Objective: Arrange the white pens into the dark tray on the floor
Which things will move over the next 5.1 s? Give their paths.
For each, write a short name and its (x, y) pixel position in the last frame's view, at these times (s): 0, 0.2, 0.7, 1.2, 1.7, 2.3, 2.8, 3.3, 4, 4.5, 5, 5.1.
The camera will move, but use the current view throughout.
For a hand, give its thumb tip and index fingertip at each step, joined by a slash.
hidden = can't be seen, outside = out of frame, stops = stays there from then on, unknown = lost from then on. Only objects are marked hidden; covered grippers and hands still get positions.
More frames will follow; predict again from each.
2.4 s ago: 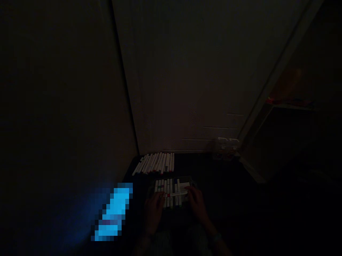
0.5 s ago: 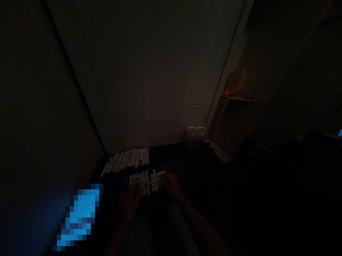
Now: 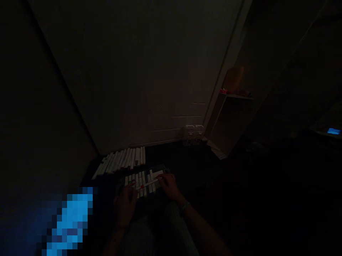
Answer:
white pen with red band: (148, 184) (148, 185) (147, 185) (147, 185) (147, 185) (148, 185) (148, 184) (151, 183) (157, 174) (156, 179) (154, 183) (154, 184)
left hand: (136, 190)/(135, 184) (136, 190)/(134, 184) (134, 191)/(134, 184) (133, 191)/(133, 186) (133, 191)/(133, 185) (135, 191)/(136, 186) (134, 192)/(137, 188) (138, 191)/(139, 187) (144, 190)/(144, 182) (142, 189)/(142, 183) (146, 190)/(146, 184) (146, 190)/(146, 184)
right hand: (161, 179)/(158, 178) (160, 179)/(157, 178) (161, 180)/(157, 178) (161, 179)/(157, 178) (161, 180)/(157, 178) (161, 180)/(158, 178) (161, 180)/(157, 179) (164, 175)/(162, 174) (172, 172)/(168, 172) (170, 174)/(166, 172) (167, 176)/(163, 174) (167, 176)/(162, 174)

